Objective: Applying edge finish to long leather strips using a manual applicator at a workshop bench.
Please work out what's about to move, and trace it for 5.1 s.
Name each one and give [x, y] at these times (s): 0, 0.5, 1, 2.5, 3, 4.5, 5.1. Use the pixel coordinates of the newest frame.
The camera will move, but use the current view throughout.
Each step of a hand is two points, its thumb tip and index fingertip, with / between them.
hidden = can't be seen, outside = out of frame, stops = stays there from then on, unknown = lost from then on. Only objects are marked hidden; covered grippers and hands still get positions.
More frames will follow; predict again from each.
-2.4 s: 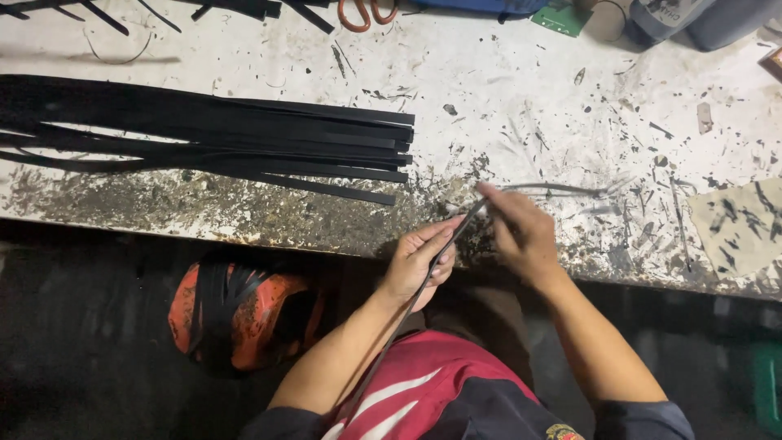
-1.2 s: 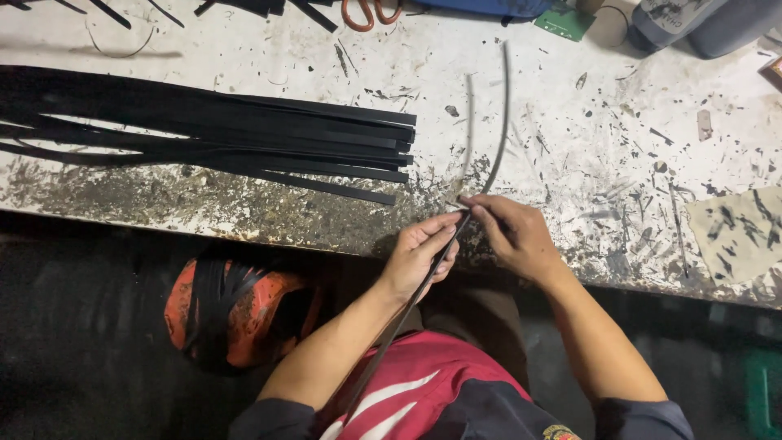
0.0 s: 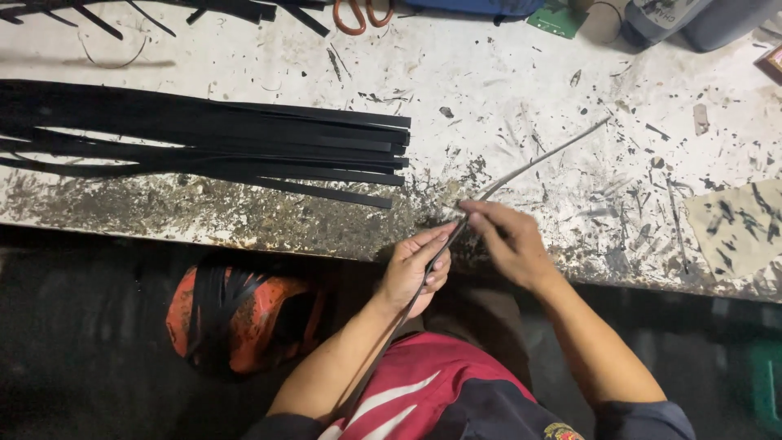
long black leather strip: [445, 247] [450, 236] [455, 229] [455, 227] [466, 215] [463, 215] [472, 205]
small reddish-brown applicator: [464, 205] [472, 194] [472, 199] [460, 205] [441, 233] [428, 236] [443, 227]
right hand: [472, 214]/[458, 205] [469, 216]/[462, 213] [478, 216]/[466, 199] [472, 215]/[462, 207] [456, 231]/[447, 221] [442, 226]/[432, 224] [456, 213]/[447, 215]

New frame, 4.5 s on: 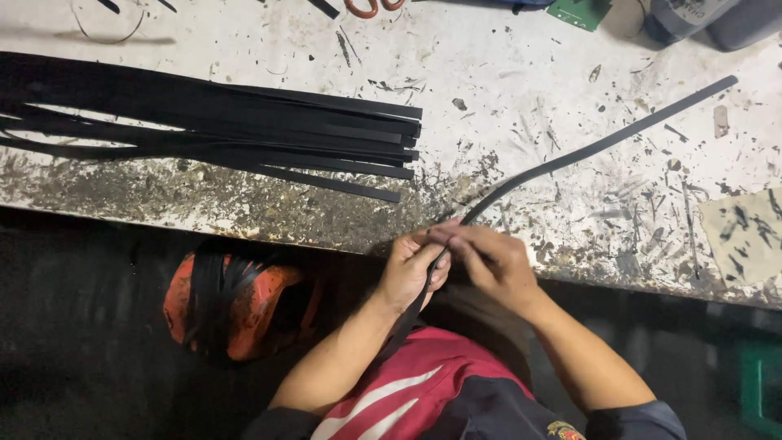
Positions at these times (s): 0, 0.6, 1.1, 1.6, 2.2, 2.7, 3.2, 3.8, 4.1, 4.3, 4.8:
long black leather strip: [474, 213] [484, 203] [483, 194] [500, 188] [503, 189] [505, 192] [505, 182] [516, 192] [516, 188] [516, 191] [533, 184]
small reddish-brown applicator: [440, 235] [455, 224] [444, 229] [471, 203] [471, 205] [458, 223] [471, 204] [458, 228] [462, 221] [438, 242] [490, 184]
right hand: [454, 224]/[444, 222] [469, 212]/[459, 212] [451, 227]/[441, 229] [474, 209]/[463, 208] [479, 212]/[469, 211] [469, 221]/[459, 222] [478, 206]/[466, 208] [468, 229]/[459, 224] [468, 222]/[457, 217] [449, 237]/[441, 234] [490, 199]/[476, 200]

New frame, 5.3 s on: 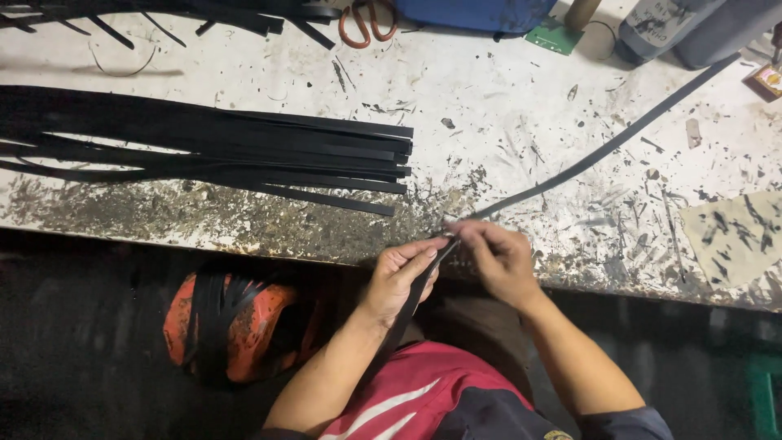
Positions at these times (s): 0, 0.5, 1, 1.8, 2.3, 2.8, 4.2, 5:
long black leather strip: [508, 202] [499, 192] [498, 178] [493, 211] [502, 192] [505, 200] [517, 158] [476, 126]
small reddish-brown applicator: [453, 227] [429, 241] [459, 202] [436, 241] [469, 205] [463, 214] [474, 190] [417, 252]
left hand: [436, 252]/[446, 241] [438, 246]/[444, 242] [436, 247]/[445, 239] [436, 242]/[446, 231] [435, 251]/[444, 240] [436, 255]/[446, 242] [440, 234]/[447, 221] [438, 231]/[445, 222]
right hand: [469, 219]/[461, 219] [440, 245]/[428, 235] [461, 211]/[454, 213] [451, 236]/[442, 236] [468, 213]/[458, 216] [474, 216]/[465, 221] [480, 194]/[472, 202] [434, 247]/[422, 237]

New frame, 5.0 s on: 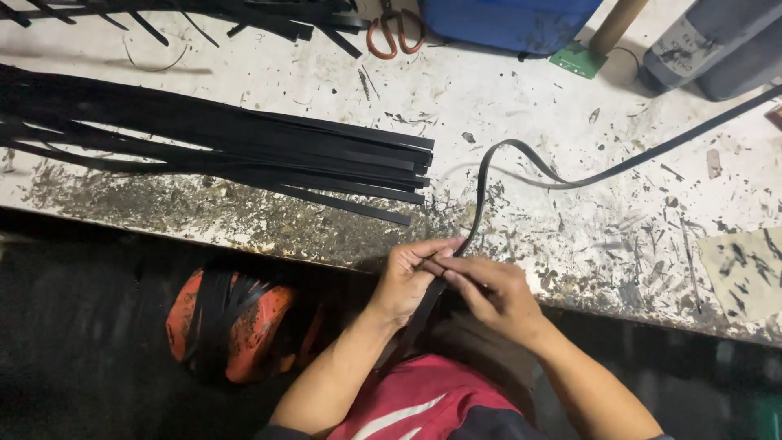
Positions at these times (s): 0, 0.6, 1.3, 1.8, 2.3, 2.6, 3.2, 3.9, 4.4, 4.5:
long black leather strip: [499, 145] [503, 143] [510, 136] [497, 152] [512, 149] [514, 154] [536, 148] [560, 118] [581, 112] [607, 103]
small reddish-brown applicator: [433, 266] [444, 254] [469, 221] [474, 214] [445, 244] [450, 242] [463, 222] [493, 197] [483, 214] [506, 191]
left hand: [453, 246]/[461, 238] [453, 252]/[461, 247] [462, 253]/[466, 244] [452, 239]/[461, 226] [446, 226]/[460, 217] [448, 221]/[462, 215] [468, 222]/[479, 229] [465, 235]/[483, 225] [475, 227]/[492, 219] [474, 229]/[492, 217]
right hand: [449, 262]/[438, 252] [457, 247]/[448, 241] [496, 209]/[482, 233] [482, 222]/[473, 215] [454, 250]/[455, 242] [466, 242]/[464, 241] [466, 230]/[469, 222] [490, 208]/[487, 206] [487, 214]/[479, 206] [515, 198]/[508, 193]

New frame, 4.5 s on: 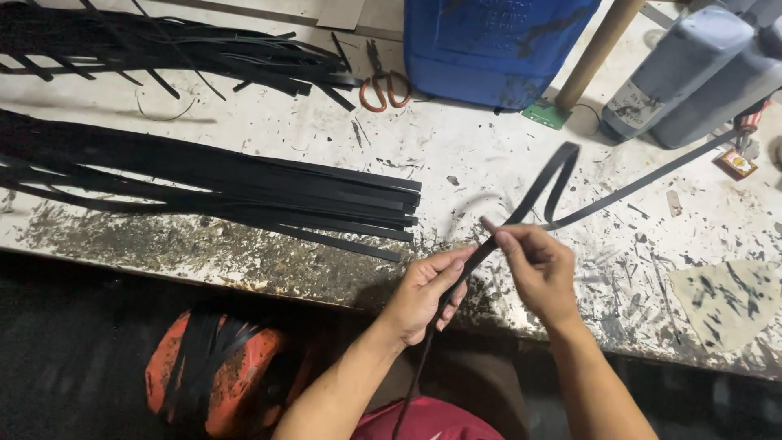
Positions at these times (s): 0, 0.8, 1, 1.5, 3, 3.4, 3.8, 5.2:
long black leather strip: [569, 149] [562, 130] [533, 127] [534, 132] [527, 167] [519, 178] [502, 179] [492, 186]
small reddish-brown applicator: [489, 226] [483, 233] [463, 258] [461, 248] [479, 231] [485, 218] [493, 196] [454, 253]
left hand: [461, 262]/[477, 251] [461, 262]/[476, 251] [462, 264]/[477, 258] [461, 259]/[474, 252] [457, 273]/[474, 264] [456, 279]/[473, 267] [451, 278]/[468, 267] [453, 269]/[470, 270]
right hand: [497, 232]/[491, 227] [490, 242]/[481, 235] [472, 256]/[464, 251] [469, 252]/[466, 248] [486, 243]/[477, 245] [482, 230]/[477, 233] [504, 205]/[499, 201] [466, 263]/[452, 258]

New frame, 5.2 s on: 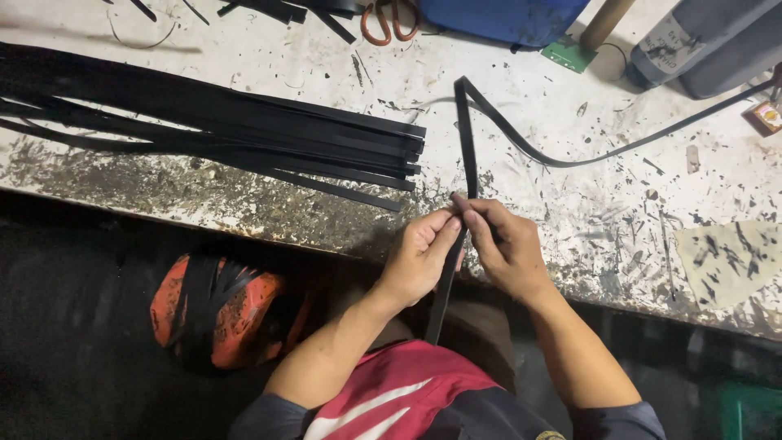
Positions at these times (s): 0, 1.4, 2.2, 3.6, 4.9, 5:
long black leather strip: [507, 130] [510, 121] [502, 117] [505, 120] [507, 117] [502, 114]
small reddish-brown applicator: [461, 203] [455, 220] [481, 213] [451, 249] [425, 274] [428, 276]
left hand: [458, 220]/[476, 221] [438, 236]/[448, 222] [434, 217]/[447, 213] [434, 207]/[445, 200] [433, 196]/[440, 187] [430, 196]/[437, 188]
right hand: [472, 214]/[458, 208] [479, 233]/[459, 216] [488, 226]/[487, 201] [461, 262]/[448, 255] [440, 273]/[422, 269] [449, 277]/[424, 270]

